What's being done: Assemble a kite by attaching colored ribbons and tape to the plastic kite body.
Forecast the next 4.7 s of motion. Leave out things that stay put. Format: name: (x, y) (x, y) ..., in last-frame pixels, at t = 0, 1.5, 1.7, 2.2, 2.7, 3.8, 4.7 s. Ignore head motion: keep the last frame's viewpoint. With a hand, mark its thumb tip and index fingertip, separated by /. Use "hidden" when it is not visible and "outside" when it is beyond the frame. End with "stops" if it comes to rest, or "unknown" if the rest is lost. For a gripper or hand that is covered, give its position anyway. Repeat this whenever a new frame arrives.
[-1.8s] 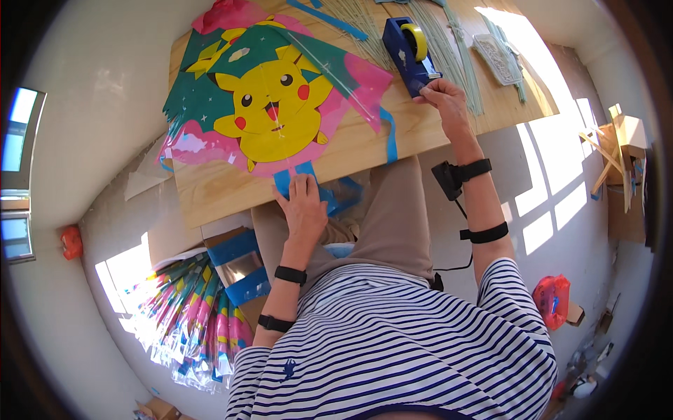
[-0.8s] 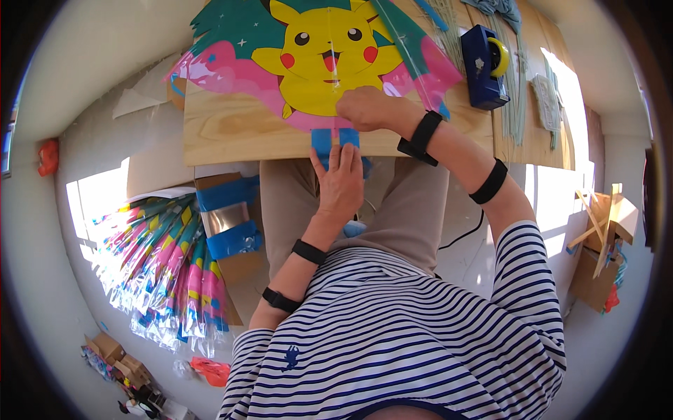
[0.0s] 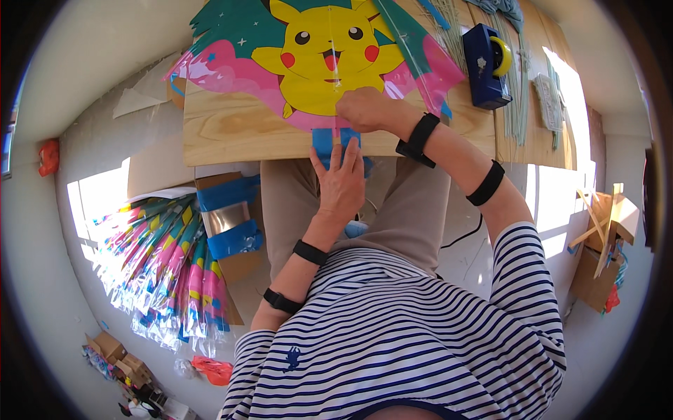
blue ribbon tails: (334, 142) (334, 141) (335, 140) (334, 141) (333, 141) (336, 151) (340, 158)
right hand: (354, 118)/(351, 117) (357, 111)/(355, 110) (356, 97)/(352, 92) (353, 119)/(361, 111) (351, 125)/(362, 121) (333, 103)/(343, 97) (372, 143)/(380, 153)

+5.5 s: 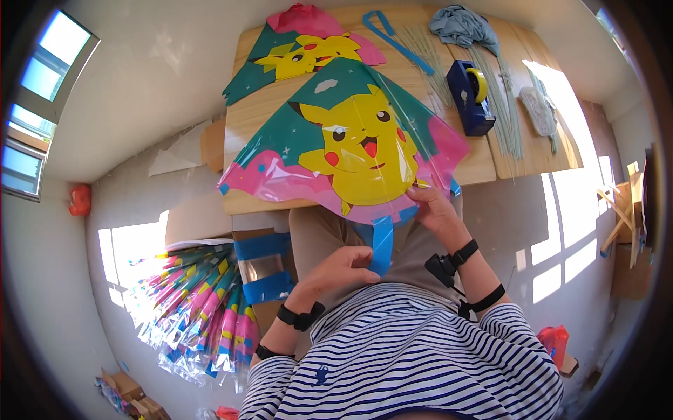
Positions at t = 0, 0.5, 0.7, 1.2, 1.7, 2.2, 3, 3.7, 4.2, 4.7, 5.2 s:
Pikachu plastic kite: (355, 145) (407, 183) (404, 194) (337, 165) (339, 198) (334, 232) (335, 236) (337, 239) (337, 219) (319, 203) (324, 199)
blue ribbon tails: (383, 241) (401, 245) (409, 247) (432, 251) (390, 282) (386, 300) hidden hidden (395, 281) (417, 272) (401, 273)
left hand: (374, 274)/(378, 263) (301, 109)/(299, 105) (285, 82)/(296, 80) (187, 77)/(188, 78) (305, 168)/(283, 132) (304, 203)/(290, 192) (316, 190)/(282, 148) (309, 191)/(290, 132) (320, 165)/(303, 150) (152, 124)/(142, 113) (230, 126)/(221, 102)
right hand: (408, 188)/(404, 176) (481, 244)/(466, 210) (517, 254)/(505, 213) (489, 188)/(484, 182) (363, 201)/(370, 145) (353, 223)/(350, 215) (359, 227)/(361, 225) (363, 224)/(360, 226) (358, 196)/(363, 191) (378, 205)/(379, 192) (382, 186)/(393, 185)

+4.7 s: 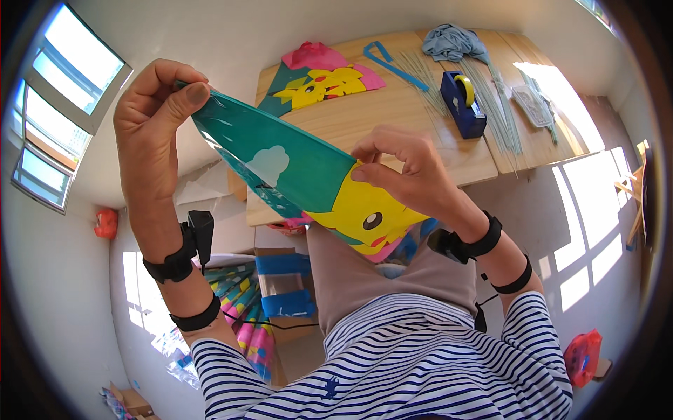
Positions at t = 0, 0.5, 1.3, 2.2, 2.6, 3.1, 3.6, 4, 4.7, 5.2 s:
Pikachu plastic kite: (321, 187) (326, 185) (325, 176) (316, 19) (321, 63) (338, 140) (330, 146) (334, 145) (343, 145) (336, 155)
blue ribbon tails: (410, 241) (398, 247) (403, 233) (408, 85) (432, 144) (447, 163) stops
left hand: (204, 88)/(198, 83) (248, 100)/(243, 84) (213, 140)/(210, 142) outside (265, 109)/(265, 104) (316, 194)/(316, 190) (304, 215)/(293, 198) (301, 219)/(288, 203) (325, 208)/(323, 192) (301, 204)/(302, 198)
right hand: (361, 171)/(361, 160) (365, 159)/(373, 155) (437, 182)/(435, 174) unknown

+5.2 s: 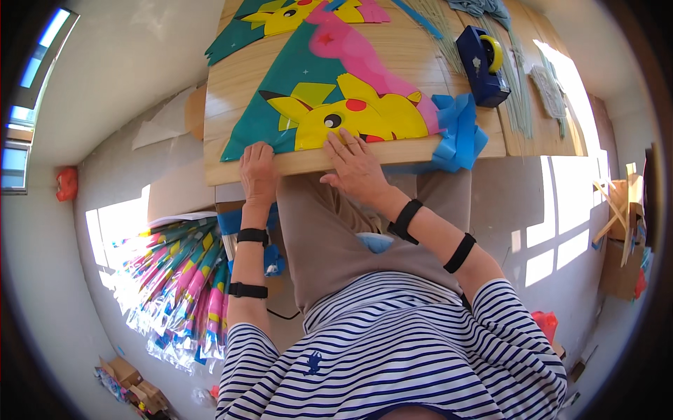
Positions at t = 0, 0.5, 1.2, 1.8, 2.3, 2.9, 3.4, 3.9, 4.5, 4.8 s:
Pikachu plastic kite: (321, 100) (319, 103) (320, 96) (316, 88) (315, 86) (321, 91) (350, 96) (345, 87) stops
blue ribbon tails: (459, 133) (459, 133) (459, 133) (459, 133) (463, 100) (516, 112) (533, 128) (530, 56) (397, 104) (384, 114)
left hand: (271, 158)/(272, 151) (312, 166)/(313, 149) (304, 149)/(306, 145) (352, 143)/(356, 122) (345, 143)/(355, 128) (345, 142)/(355, 130) (384, 150)/(388, 132) (468, 133)/(453, 104) (353, 99)/(353, 93) (331, 103)/(328, 98)
right hand: (324, 179)/(329, 143) (347, 181)/(347, 144) (411, 124)/(406, 126) (404, 104)/(406, 104) (451, 81)/(447, 73) (583, 104)/(577, 91) (616, 118)/(613, 116) (465, 48)/(466, 44) (430, 136)/(431, 127) (471, 138)/(471, 131)

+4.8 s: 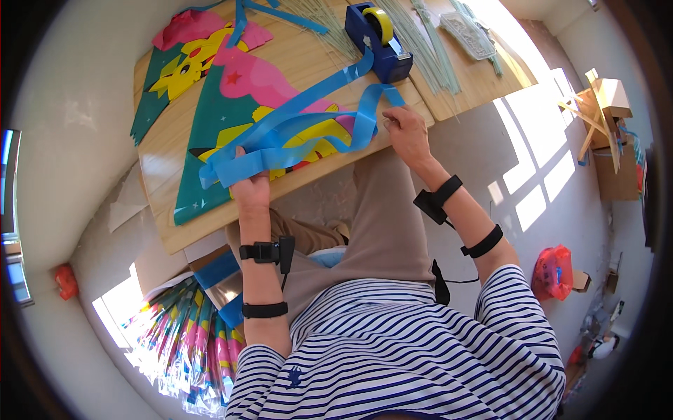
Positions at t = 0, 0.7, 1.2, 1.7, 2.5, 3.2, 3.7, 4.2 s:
blue ribbon tails: (289, 136) (287, 147) (260, 152) (233, 153) (246, 143) (254, 156) (254, 156) (255, 139)
left hand: (236, 148)/(235, 141) (233, 163)/(232, 156) (148, 178)/(153, 174) (97, 238)/(101, 232) (197, 148)/(194, 137) (188, 180)/(185, 173) (189, 183)/(186, 174) (173, 174)/(168, 175)
right hand: (389, 121)/(387, 114) (367, 126)/(374, 123) (370, 129)/(378, 120) (375, 131)/(381, 121) stops

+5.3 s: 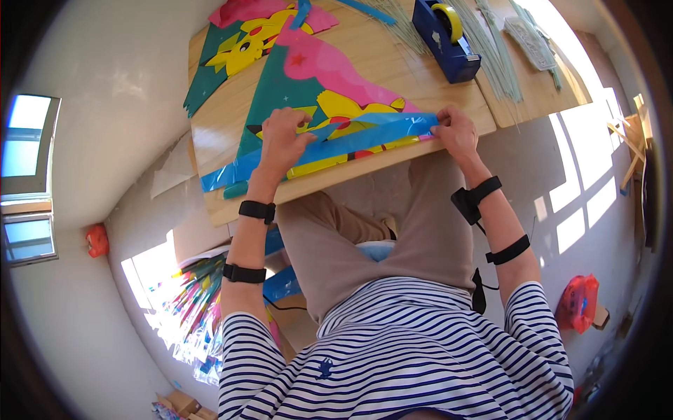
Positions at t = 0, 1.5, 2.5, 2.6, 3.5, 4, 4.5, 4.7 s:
blue ribbon tails: (331, 142) (313, 142) (307, 132) (313, 136) (303, 152) (322, 152) stops
left hand: (312, 138)/(308, 122) (242, 174)/(237, 171) (218, 143)/(215, 136) (228, 150)/(225, 143) (212, 181)/(211, 173) (230, 187)/(228, 183) stops
right hand: (434, 129)/(439, 119) (440, 129)/(443, 118) (440, 129)/(443, 118) (441, 130)/(445, 119) (442, 130)/(446, 119) (438, 129)/(442, 120) (433, 123)/(431, 107) (435, 138)/(426, 111)

